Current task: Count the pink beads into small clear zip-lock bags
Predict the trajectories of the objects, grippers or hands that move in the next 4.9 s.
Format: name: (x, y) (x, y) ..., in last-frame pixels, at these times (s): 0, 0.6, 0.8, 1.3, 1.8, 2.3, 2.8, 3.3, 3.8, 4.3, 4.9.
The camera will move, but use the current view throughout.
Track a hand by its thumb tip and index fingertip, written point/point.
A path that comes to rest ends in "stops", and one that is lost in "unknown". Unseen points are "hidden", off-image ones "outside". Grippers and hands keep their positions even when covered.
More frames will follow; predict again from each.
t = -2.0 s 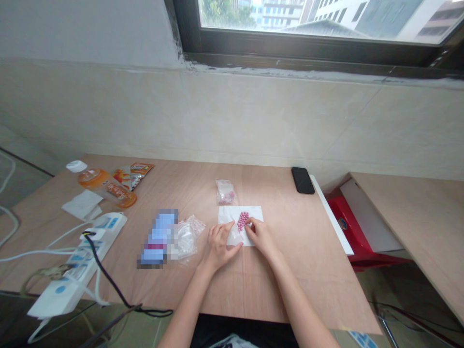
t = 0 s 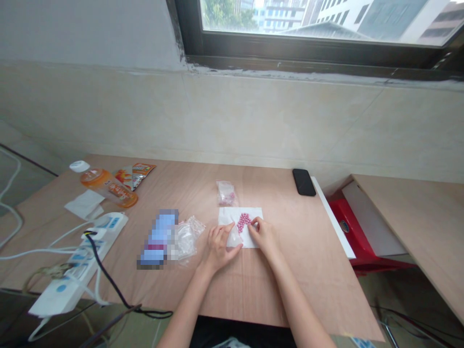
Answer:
right hand: (250, 225)/(251, 227) (239, 235)/(237, 236) (243, 231)/(241, 231) (251, 225)/(250, 225) (243, 230)/(241, 230) (253, 224)/(250, 220) (252, 222)/(251, 222) (247, 229)/(246, 229) (251, 226)/(249, 222) stops

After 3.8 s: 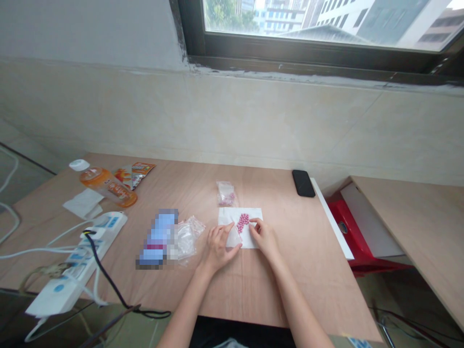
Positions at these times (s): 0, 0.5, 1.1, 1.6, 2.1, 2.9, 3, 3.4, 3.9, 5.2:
small clear zip-lock bag: (233, 237) (233, 237) (233, 236) (232, 236) (232, 236) (233, 236) (233, 237) (231, 237) (234, 243) (241, 255)
left hand: (238, 243)/(234, 224) (237, 242)/(234, 224) (237, 243)/(233, 224) (237, 242)/(234, 224) (237, 242)/(234, 224) (238, 243)/(234, 224) (238, 243)/(234, 224) (236, 242)/(233, 224) (228, 230)/(218, 213) (243, 240)/(247, 234)
right hand: (251, 226)/(249, 223) (250, 223)/(249, 223) (250, 224)/(249, 224) (242, 232)/(241, 233) (247, 222)/(249, 225) (248, 229)/(247, 229) (247, 230)/(246, 230) (238, 238)/(236, 236) (246, 232)/(244, 227) (248, 240)/(244, 242)

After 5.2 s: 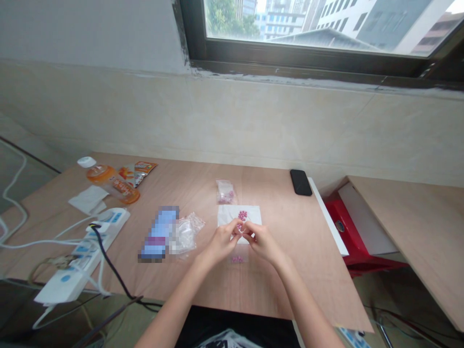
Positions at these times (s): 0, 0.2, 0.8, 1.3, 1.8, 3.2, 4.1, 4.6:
small clear zip-lock bag: (239, 248) (240, 251) (239, 252) (231, 201) (227, 187) stops
small clear zip-lock bag: hidden hidden hidden hidden hidden (207, 224) (228, 231) (228, 231)
left hand: (241, 235)/(245, 229) (239, 236)/(243, 227) (233, 239)/(239, 233) (224, 195)/(230, 192) (223, 177)/(226, 175) (215, 228)/(209, 215) (234, 237)/(229, 221) (234, 237)/(229, 221)
right hand: (245, 235)/(242, 237) (247, 236)/(246, 239) (248, 237)/(245, 231) (257, 227)/(256, 227) (257, 226)/(256, 227) (257, 227)/(255, 227) (240, 231)/(242, 231) (239, 232)/(238, 230)

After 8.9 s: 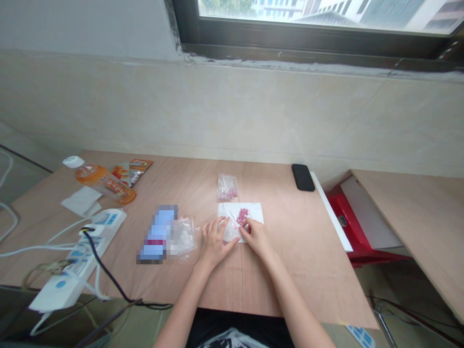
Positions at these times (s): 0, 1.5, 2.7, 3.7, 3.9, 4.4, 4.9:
right hand: (241, 228)/(243, 229) (243, 223)/(245, 227) (249, 219)/(248, 216) (247, 218)/(246, 218) (242, 223)/(240, 223) (248, 220)/(246, 218) (246, 222)/(244, 220)

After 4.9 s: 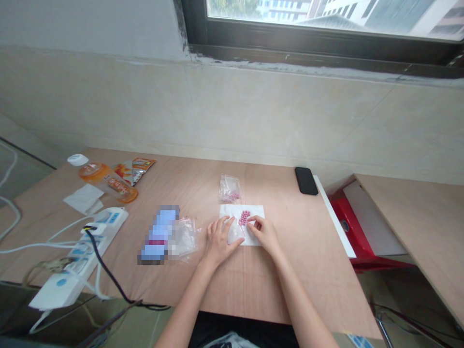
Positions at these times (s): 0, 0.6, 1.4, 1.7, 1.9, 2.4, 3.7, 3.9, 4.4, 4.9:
small clear zip-lock bag: (235, 231) (235, 232) (235, 231) (235, 231) (235, 231) (235, 231) (241, 253) (242, 252) (246, 251) (250, 254)
left hand: (240, 238)/(235, 218) (240, 238)/(235, 219) (240, 238)/(234, 219) (240, 238)/(234, 218) (240, 238)/(234, 218) (240, 238)/(234, 218) (248, 237)/(248, 241) (249, 237)/(245, 244) (246, 236)/(245, 243) (249, 239)/(247, 246)
right hand: (248, 224)/(246, 223) (242, 228)/(239, 227) (246, 220)/(242, 218) (246, 219)/(242, 218) (245, 219)/(242, 219) (242, 225)/(240, 225) (250, 235)/(251, 239) (250, 235)/(251, 240) (254, 235)/(253, 238) (256, 240)/(254, 245)

